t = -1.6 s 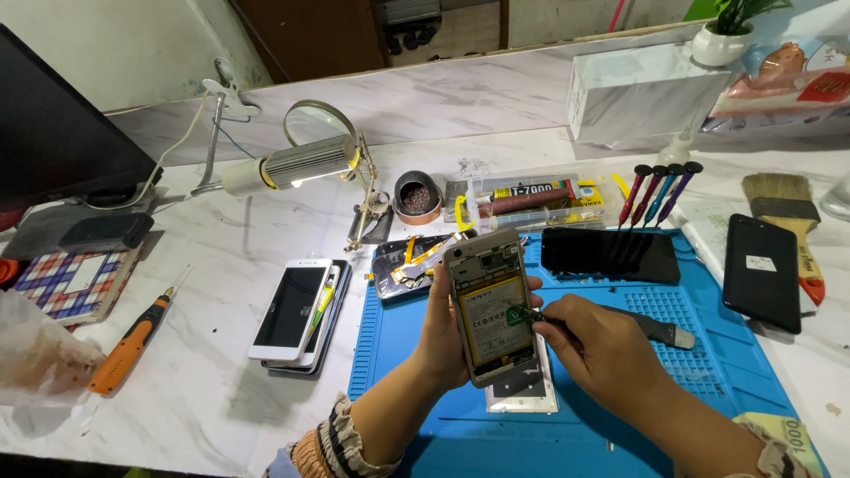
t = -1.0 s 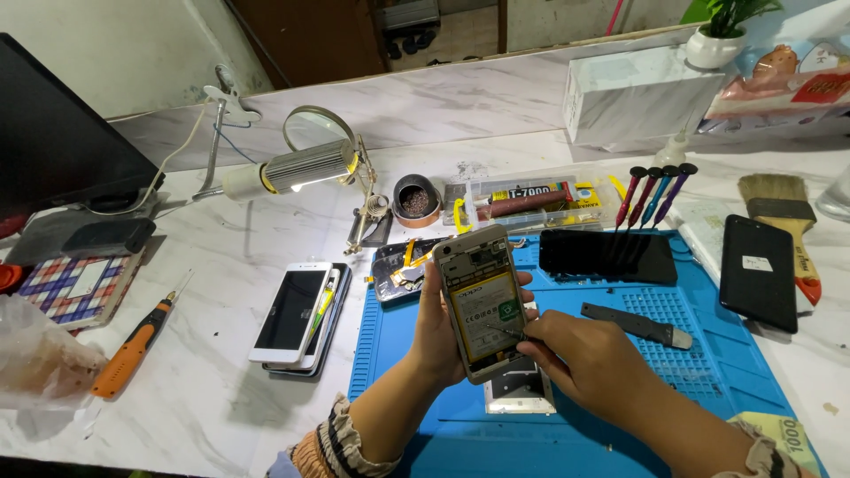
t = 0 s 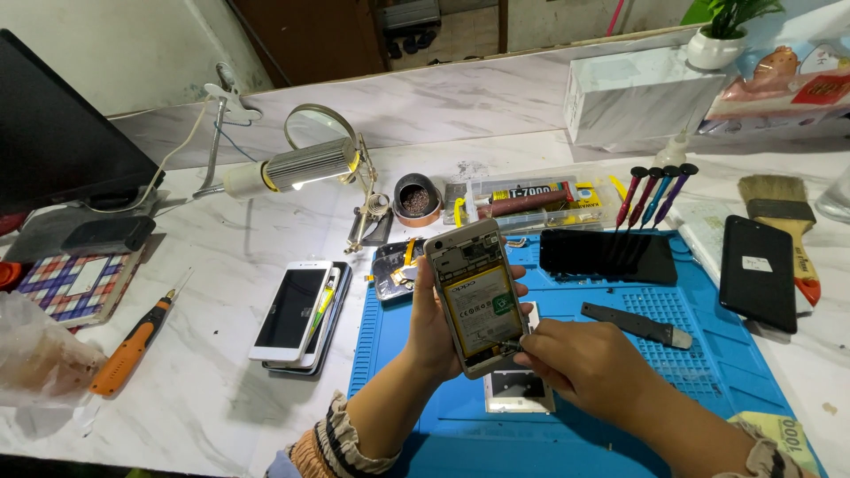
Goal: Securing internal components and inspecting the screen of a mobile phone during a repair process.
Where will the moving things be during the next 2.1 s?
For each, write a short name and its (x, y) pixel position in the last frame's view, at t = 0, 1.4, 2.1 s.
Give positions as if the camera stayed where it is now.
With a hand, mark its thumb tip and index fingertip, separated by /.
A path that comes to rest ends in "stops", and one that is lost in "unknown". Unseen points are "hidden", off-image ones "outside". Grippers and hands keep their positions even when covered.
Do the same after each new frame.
opened gold phone with exposed battery: (477, 297) (464, 288) (458, 286)
small black precision screwdriver: (515, 348) (531, 349) (552, 332)
left hand: (420, 259)/(508, 252) (406, 249)/(493, 250) (398, 249)/(481, 238)
right hand: (522, 359)/(527, 349) (524, 360)/(533, 352) (534, 339)/(545, 330)

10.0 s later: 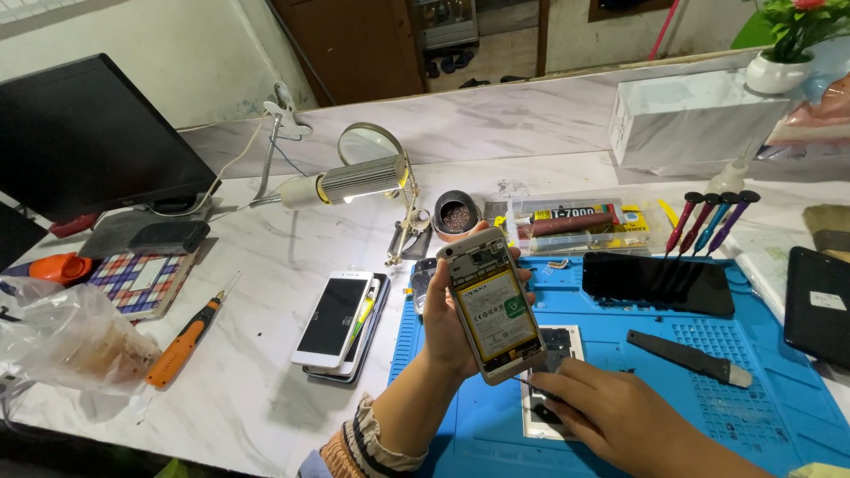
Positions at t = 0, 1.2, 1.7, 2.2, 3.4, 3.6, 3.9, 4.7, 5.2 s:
opened gold phone with exposed battery: (493, 305) (490, 299) (497, 306) (496, 306) (497, 306) (502, 310) (507, 316) (526, 337) (528, 340)
small black precision screwdriver: (539, 386) (580, 353) (581, 357) (587, 354) (564, 376) (568, 369) (588, 352) (606, 334) (610, 335)
left hand: (444, 261)/(486, 226) (440, 258)/(481, 222) (445, 259)/(523, 256) (441, 258)/(521, 254) (447, 260)/(517, 251) (452, 264)/(527, 261) (460, 269)/(527, 251) (478, 274)/(567, 293) (483, 277)/(569, 296)
right hand: (554, 411)/(528, 377) (574, 365)/(565, 336) (575, 369)/(567, 341) (576, 364)/(571, 338) (563, 392)/(549, 363) (565, 385)/(556, 356) (582, 365)/(571, 334) (597, 348)/(596, 314) (600, 346)/(599, 313)

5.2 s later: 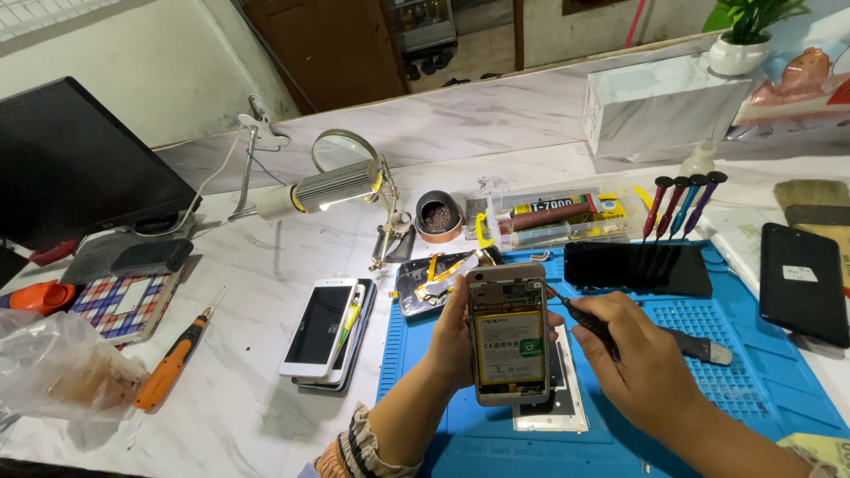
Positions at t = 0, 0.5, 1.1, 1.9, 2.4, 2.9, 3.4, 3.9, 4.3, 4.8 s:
opened gold phone with exposed battery: (509, 335) (508, 333) (514, 339) (525, 348) (520, 351) (529, 354) (523, 358) stops
left hand: (461, 275)/(547, 289) (456, 276)/(547, 287) (465, 283)/(545, 278) (471, 310)/(546, 298) (460, 295)/(550, 293) (470, 318)/(557, 304) (459, 303)/(550, 304) (458, 311)/(554, 310) (466, 315)/(552, 307) (459, 299)/(551, 299)
right hand: (581, 335)/(578, 303) (576, 341)/(567, 302) (578, 336)/(558, 287) (581, 343)/(567, 295) (582, 345)/(563, 294) (585, 346)/(564, 295) (581, 349)/(558, 297) (586, 348)/(560, 297) (589, 346)/(564, 299) (588, 353)/(562, 301)

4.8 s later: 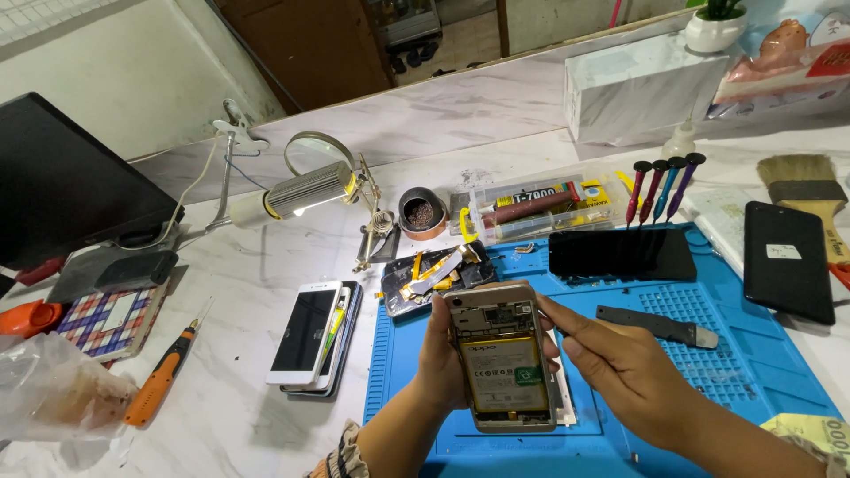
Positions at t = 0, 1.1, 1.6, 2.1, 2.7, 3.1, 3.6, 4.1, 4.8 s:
opened gold phone with exposed battery: (502, 358) (507, 363) (501, 361) (505, 357) (495, 350) (458, 318) (445, 310) (439, 306) (446, 309)
small black precision screwdriver: hidden hidden hidden hidden (557, 331) (536, 345) (535, 350) stops
left hand: (437, 299)/(530, 292) (437, 319)/(536, 315) (435, 306)/(529, 294) (445, 321)/(533, 296) (429, 290)/(534, 301) (380, 277)/(469, 257) (364, 272)/(451, 250) (357, 272)/(435, 234) (368, 268)/(456, 250)
right hand: (569, 346)/(542, 294) (570, 346)/(545, 294) (569, 352)/(544, 296) (570, 344)/(548, 291) (566, 345)/(541, 289) (542, 351)/(512, 323) (545, 357)/(512, 318) (541, 360)/(508, 318) (544, 361)/(510, 330)

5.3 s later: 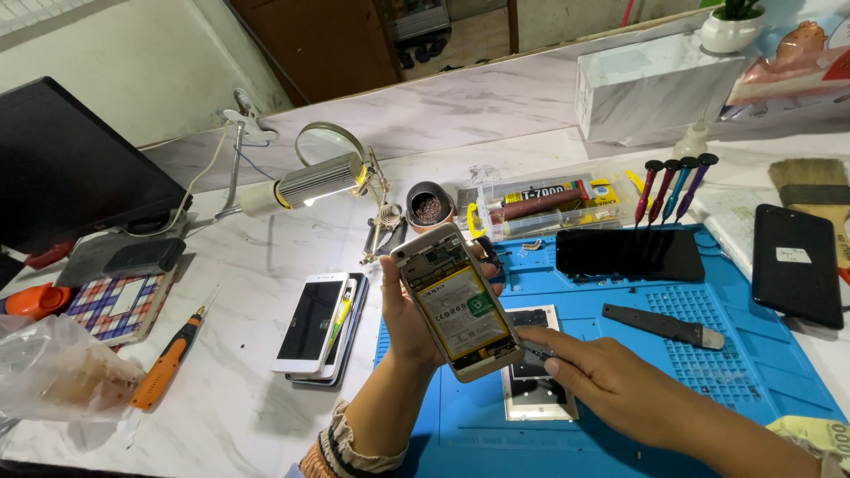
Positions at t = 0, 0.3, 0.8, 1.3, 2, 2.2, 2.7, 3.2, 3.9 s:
small black precision screwdriver: (542, 355) (541, 356) (541, 350) (541, 345) (543, 341) (544, 333) (543, 330) (545, 335) (590, 326)
left hand: (384, 258)/(471, 241) (376, 257)/(451, 224) (376, 258)/(459, 235) (381, 263)/(464, 240) (374, 269)/(460, 242) (383, 288)/(443, 236) (380, 291)/(433, 237) (373, 282)/(442, 238) (370, 266)/(461, 246)
right hand: (545, 359)/(516, 325) (547, 363)/(514, 322) (550, 355)/(516, 322) (544, 352)/(515, 328) (549, 351)/(518, 310) (547, 347)/(522, 308) (550, 341)/(523, 307) (548, 342)/(523, 305) (592, 347)/(606, 338)

